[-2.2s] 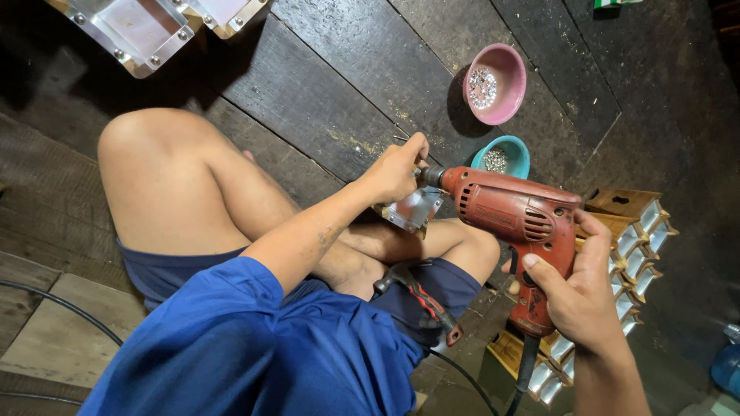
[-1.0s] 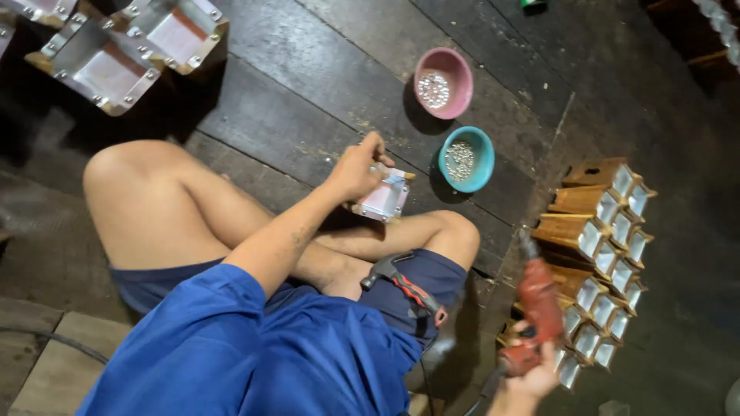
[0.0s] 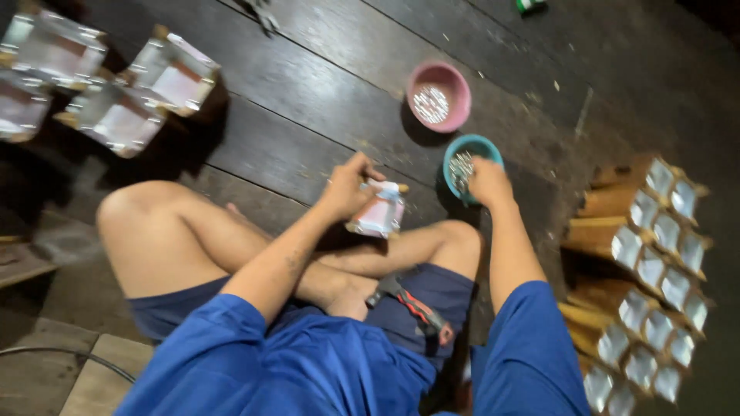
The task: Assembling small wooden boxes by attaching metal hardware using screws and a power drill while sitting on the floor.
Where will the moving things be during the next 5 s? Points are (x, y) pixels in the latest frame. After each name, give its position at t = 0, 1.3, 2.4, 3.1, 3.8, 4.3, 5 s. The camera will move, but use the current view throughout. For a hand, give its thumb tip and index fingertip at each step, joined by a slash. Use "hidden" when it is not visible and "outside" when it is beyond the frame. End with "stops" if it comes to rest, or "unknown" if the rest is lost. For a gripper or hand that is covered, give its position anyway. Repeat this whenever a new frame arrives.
claw hammer with red and black handle: (409, 305) (409, 305) (409, 305) (409, 305) (404, 287) (439, 250) (410, 203)
right hand: (474, 178)/(472, 167) (433, 180)/(444, 175) (395, 184)/(395, 179) (395, 181)/(394, 180) (403, 293)/(422, 286) (430, 262)/(435, 250) (409, 218)/(412, 193)

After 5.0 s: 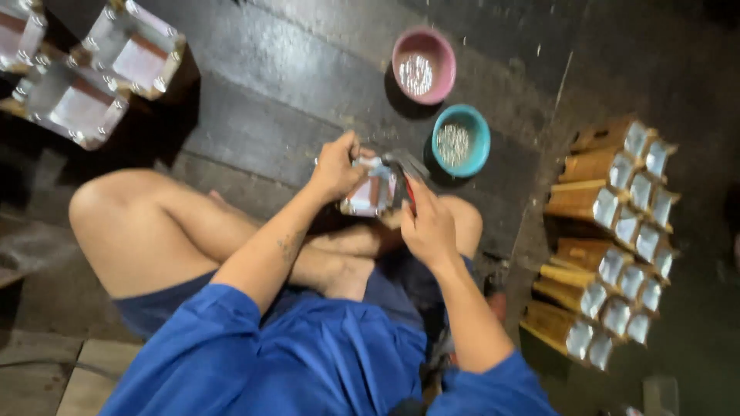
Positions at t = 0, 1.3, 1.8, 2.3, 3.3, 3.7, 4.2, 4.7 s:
claw hammer with red and black handle: (407, 188) (419, 281) stops
right hand: (407, 204)/(409, 178) (428, 242)/(433, 222) (459, 157)/(456, 150) (470, 152)/(467, 148) (378, 176)/(386, 167) (377, 176)/(383, 168) (370, 174)/(381, 157) (407, 282)/(430, 274)

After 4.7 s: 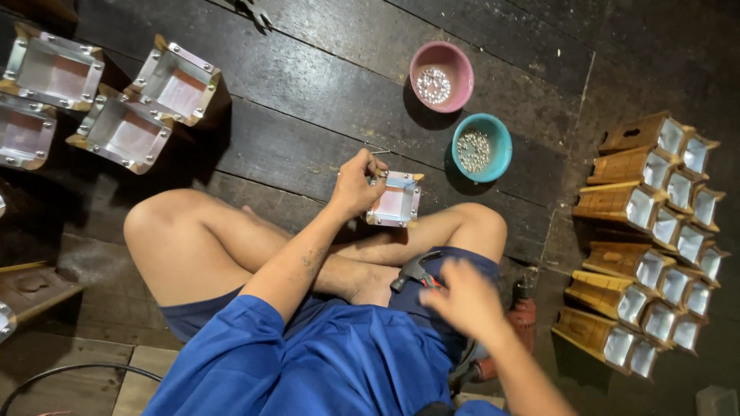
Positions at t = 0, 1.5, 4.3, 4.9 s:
claw hammer with red and black handle: (425, 280) (427, 199) (416, 278) (416, 278)
wooden box with metal lining: (599, 337) (599, 337) (668, 341) outside
right hand: (423, 289)/(445, 281) (416, 214)/(415, 183) (606, 328)/(614, 334) (503, 212)/(506, 209)

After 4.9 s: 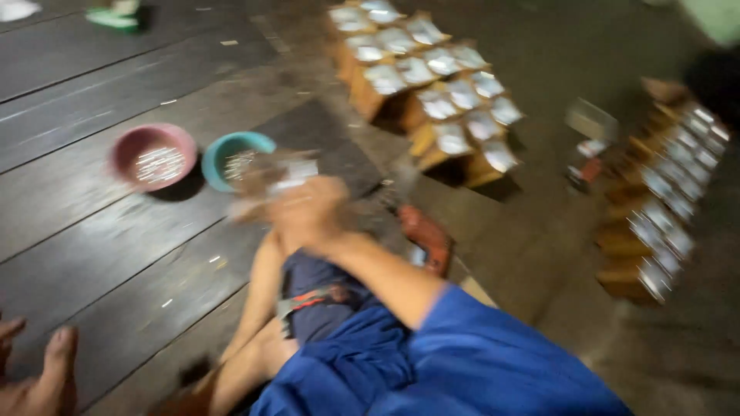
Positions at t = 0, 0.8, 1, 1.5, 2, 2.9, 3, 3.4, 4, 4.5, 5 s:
red power drill: (425, 237) (425, 237) (425, 237) (425, 237) (425, 237) (425, 237) (425, 237) (425, 237) (418, 218) (227, 247) (155, 298)
wooden box with metal lining: (281, 185) (131, 327) (147, 318) (146, 320) (143, 332) (157, 330) (156, 326) (147, 325) (139, 354) (113, 376) (96, 386)
small metal strip: hidden hidden hidden hidden (164, 289) (175, 287) (176, 286) (166, 287) (161, 300) (159, 308) (155, 308)
left hand: (66, 335)/(28, 330) (154, 322)/(122, 303) (167, 312)/(132, 302) (174, 313)/(131, 296) (169, 300)/(132, 279) (178, 292)/(161, 279) (179, 292)/(160, 278) (165, 295)/(147, 281) (162, 312)/(148, 299) (160, 317)/(144, 307) (162, 313)/(140, 308)
right hand: (278, 215)/(276, 212) (166, 344)/(169, 312) (191, 292)/(185, 279) (197, 293)/(197, 287) (177, 276)/(184, 273) (184, 284)/(176, 275) (195, 279)/(174, 261) (425, 245)/(451, 229) (438, 231)/(434, 220) (317, 249)/(296, 185) (257, 276)/(216, 215)

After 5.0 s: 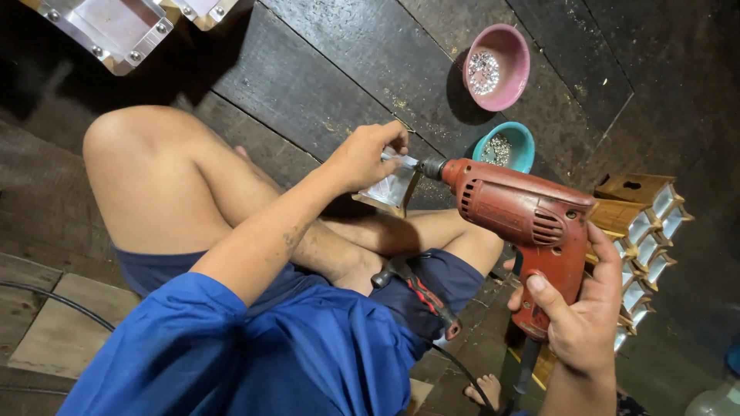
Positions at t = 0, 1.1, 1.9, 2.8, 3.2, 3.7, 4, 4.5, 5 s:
red power drill: (526, 225) (498, 210) (459, 200) (490, 215) (466, 212) (462, 204) (464, 204) (466, 202) (498, 214)
left hand: (393, 164)/(399, 146) (394, 163)/(401, 149) (388, 162)/(395, 145) (386, 164)/(391, 146) (383, 162)/(387, 134) (381, 161)/(385, 134) (375, 158)/(387, 134) (387, 168)/(388, 137) (381, 161)/(392, 137)
right hand: (536, 285)/(582, 222) (521, 274)/(566, 206) (502, 252)/(527, 175) (528, 264)/(568, 192) (506, 253)/(534, 182) (501, 245)/(531, 173) (498, 245)/(527, 173) (492, 252)/(520, 175) (514, 259)/(543, 182)

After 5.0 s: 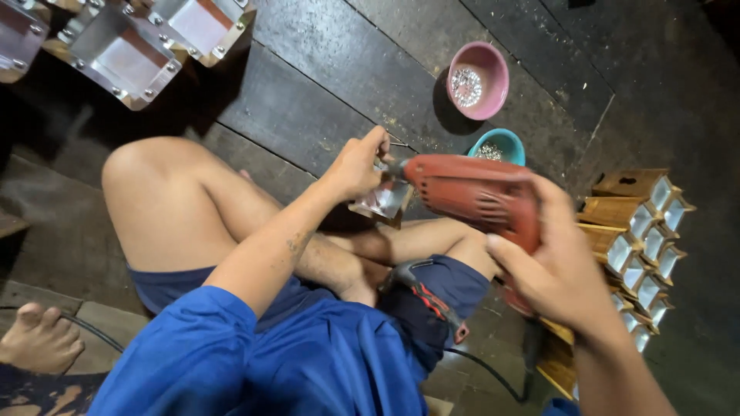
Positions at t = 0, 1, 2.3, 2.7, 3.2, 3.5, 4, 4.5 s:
red power drill: (476, 202) (460, 356) stops
claw hammer with red and black handle: (425, 297) (425, 297) (425, 297) (425, 297) (425, 297) (425, 297) (424, 282) (445, 286)
left hand: (374, 172)/(382, 149) (380, 172)/(383, 157) (388, 170)/(376, 160) (389, 171)/(376, 162) (387, 170)/(375, 162) (387, 169)/(374, 163) (380, 164)/(370, 159) (376, 164)/(365, 158)
right hand: (503, 248)/(521, 174) (492, 312)/(494, 307) (498, 159)/(498, 153) (476, 162)/(473, 154) (409, 170)/(406, 166) (404, 169)/(404, 163) (424, 292)/(440, 278) (450, 304)/(454, 266)

